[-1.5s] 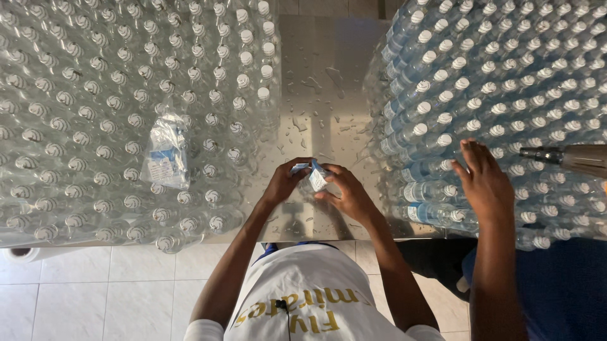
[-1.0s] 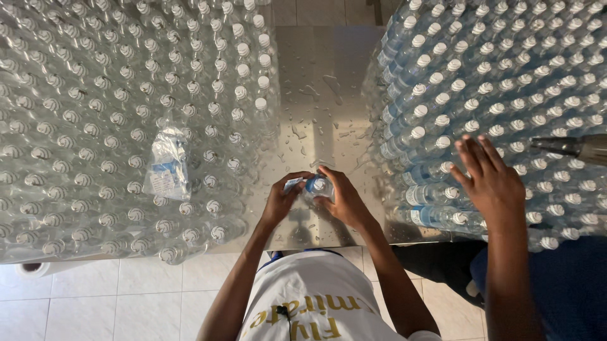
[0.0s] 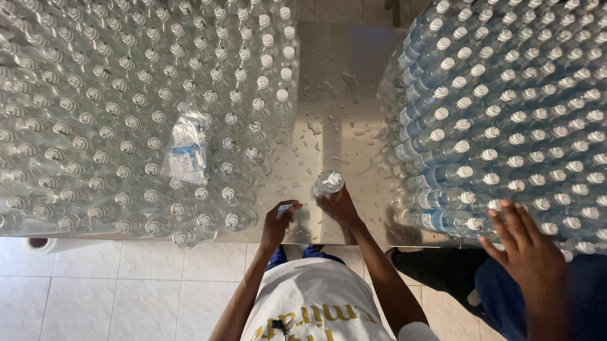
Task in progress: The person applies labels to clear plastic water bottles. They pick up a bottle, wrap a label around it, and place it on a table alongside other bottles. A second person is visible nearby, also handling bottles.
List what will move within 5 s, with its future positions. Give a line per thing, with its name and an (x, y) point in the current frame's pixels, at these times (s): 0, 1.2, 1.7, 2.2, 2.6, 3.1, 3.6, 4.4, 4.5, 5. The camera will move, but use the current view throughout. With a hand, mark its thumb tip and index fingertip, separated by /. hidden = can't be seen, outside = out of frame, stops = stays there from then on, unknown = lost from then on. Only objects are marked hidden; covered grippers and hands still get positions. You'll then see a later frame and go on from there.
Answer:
clear water bottle with white cap: (329, 184) (445, 196) hidden hidden hidden hidden hidden hidden hidden hidden
clear water bottle with white cap: (255, 156) (255, 156) (253, 161) (312, 198) stops
stack of blue and white labels: (285, 209) (287, 215) (275, 240) (284, 226) (281, 225) (278, 228) (277, 215) (286, 182) (287, 182) (282, 191)
blue and white sleeve label: (325, 187) (431, 195) hidden hidden hidden hidden hidden hidden hidden hidden
blue and white sleeve label: hidden hidden hidden hidden hidden hidden (297, 232) (309, 195) stops
left hand: (294, 214)/(299, 208) (294, 220)/(299, 214) (278, 224)/(284, 219) (286, 217)/(290, 206) (285, 215)/(289, 205) (275, 215)/(286, 205) (297, 232)/(300, 214) (308, 188)/(305, 179) (307, 188)/(306, 179) (294, 191)/(298, 186)
right hand: (316, 199)/(329, 178) (385, 185)/(420, 181) (246, 178)/(262, 152) (307, 217)/(325, 189) (294, 235)/(296, 235) (291, 238)/(290, 234) (306, 231)/(301, 225) (319, 209)/(321, 209) (312, 212)/(316, 209) (310, 218)/(322, 179)

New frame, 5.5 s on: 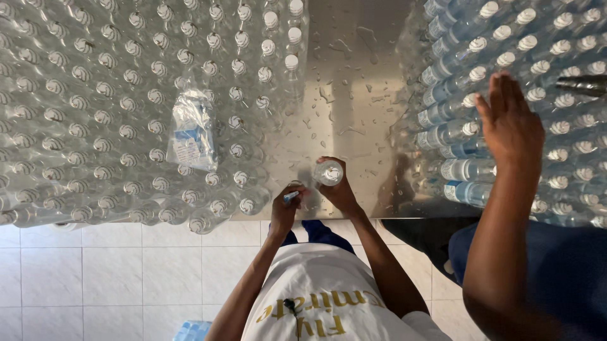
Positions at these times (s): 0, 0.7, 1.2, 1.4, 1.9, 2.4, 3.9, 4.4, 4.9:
clear water bottle with white cap: (328, 173) (325, 174) (408, 174) (447, 170) hidden hidden hidden hidden hidden
clear water bottle with white cap: (250, 203) (250, 203) (250, 203) (250, 203) (252, 203) (317, 169) (319, 169) stops
stack of blue and white labels: (291, 196) (284, 210) (302, 210) (295, 219) (275, 235) (283, 211) (287, 179) (293, 154) (297, 158)
blue and white sleeve label: (325, 175) (319, 174) (398, 175) (433, 172) hidden hidden hidden hidden hidden
blue and white sleeve label: hidden hidden hidden hidden hidden hidden (307, 191) (316, 166) (318, 170)
left hand: (303, 198)/(306, 192) (295, 217)/(302, 212) (311, 215)/(320, 212) (304, 214)/(314, 204) (286, 230)/(300, 213) (291, 205)/(299, 193) (304, 188)/(304, 174) (313, 160)/(309, 148) (313, 160)/(315, 153)
right hand: (317, 190)/(327, 163) (305, 192)/(333, 161) (391, 172)/(435, 174) (426, 162)/(453, 175) (267, 219)/(279, 170) (319, 176)/(323, 165) (320, 202)/(318, 200) (333, 185)/(335, 184) (317, 189)/(333, 146)

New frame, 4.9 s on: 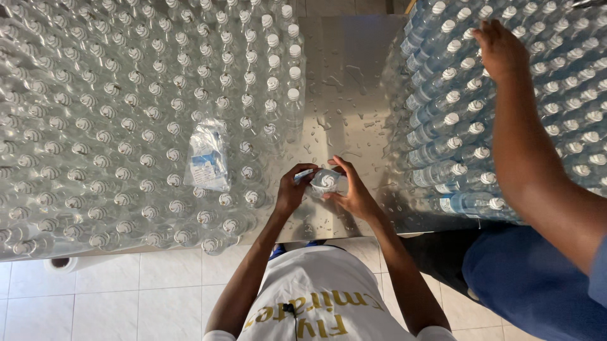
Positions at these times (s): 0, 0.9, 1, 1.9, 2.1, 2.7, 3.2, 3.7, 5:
clear water bottle with white cap: (325, 182) (327, 186) (336, 188) hidden hidden hidden hidden hidden hidden
clear water bottle with white cap: (255, 197) (255, 197) (255, 197) (255, 197) (256, 199) (324, 184) stops
stack of blue and white labels: (303, 175) (291, 207) (294, 206) (290, 242) (280, 237) (298, 215) (292, 215) (303, 173) (290, 196)
blue and white sleeve label: (323, 184) (326, 188) (335, 190) hidden hidden hidden hidden hidden hidden
blue and white sleeve label: hidden hidden hidden hidden hidden hidden (312, 206) (328, 178) (326, 188)
left hand: (317, 177)/(319, 170) (301, 207)/(305, 200) (304, 207)/(307, 201) (296, 232)/(306, 218) (285, 226)/(292, 221) (302, 206)/(302, 198) (288, 196)/(302, 194) (324, 178)/(321, 171) (300, 196)/(305, 188)
right hand: (323, 202)/(336, 161) (318, 200)/(334, 177) (324, 201)/(342, 182) (257, 227)/(273, 186) (254, 215)/(262, 186) (331, 217)/(341, 203) (322, 211)/(325, 201) (340, 188)/(339, 188) (319, 206)/(325, 184)

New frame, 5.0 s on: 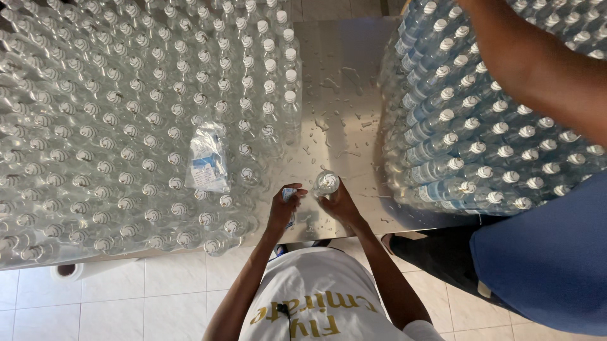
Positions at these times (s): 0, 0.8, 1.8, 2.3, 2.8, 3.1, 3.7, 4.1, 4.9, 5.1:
clear water bottle with white cap: (326, 184) (439, 211) (452, 212) stops
clear water bottle with white cap: (250, 175) (250, 175) (261, 183) (321, 186) stops
stack of blue and white labels: (289, 195) (297, 225) (280, 230) (294, 212) (303, 216) (296, 221) (292, 209) (293, 203) (303, 179) (305, 179)
blue and white sleeve label: (324, 186) (425, 210) (437, 212) stops
blue and white sleeve label: hidden hidden hidden hidden (309, 203) (308, 206) (314, 201) (313, 196) (322, 186) (321, 186)
left hand: (300, 195)/(304, 187) (304, 216)/(308, 204) (291, 220)/(296, 215) (300, 202)/(306, 203) (296, 198)/(306, 190) (288, 193)/(306, 189) (307, 207)/(304, 197) (309, 200)/(307, 192) (314, 183)/(319, 176) (313, 184)/(320, 176)
right hand: (318, 204)/(323, 182) (426, 210)/(458, 218) (251, 196)/(264, 168) (341, 203)/(350, 193) (316, 215)/(326, 207) (323, 210)/(327, 195) (313, 210)/(324, 187) (325, 197)/(328, 184) (330, 205)/(327, 202) (325, 203)/(327, 196)

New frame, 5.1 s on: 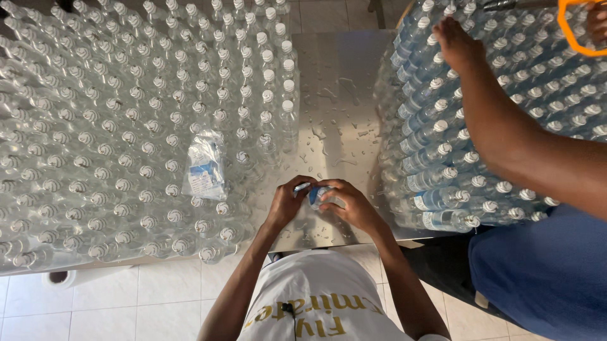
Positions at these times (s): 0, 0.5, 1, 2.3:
clear water bottle with white cap: (321, 196) (318, 195) (318, 195) (420, 196)
stack of blue and white labels: (302, 188) (287, 195) (280, 207) (277, 235)
blue and white sleeve label: (318, 195) (316, 197) (315, 198) (407, 198)
left hand: (310, 193)/(317, 186) (296, 198)/(302, 191) (289, 212)/(295, 205) (278, 225)/(284, 209)
right hand: (321, 212)/(324, 205) (314, 217)/(324, 178) (307, 216)/(315, 188) (282, 188)/(295, 163)

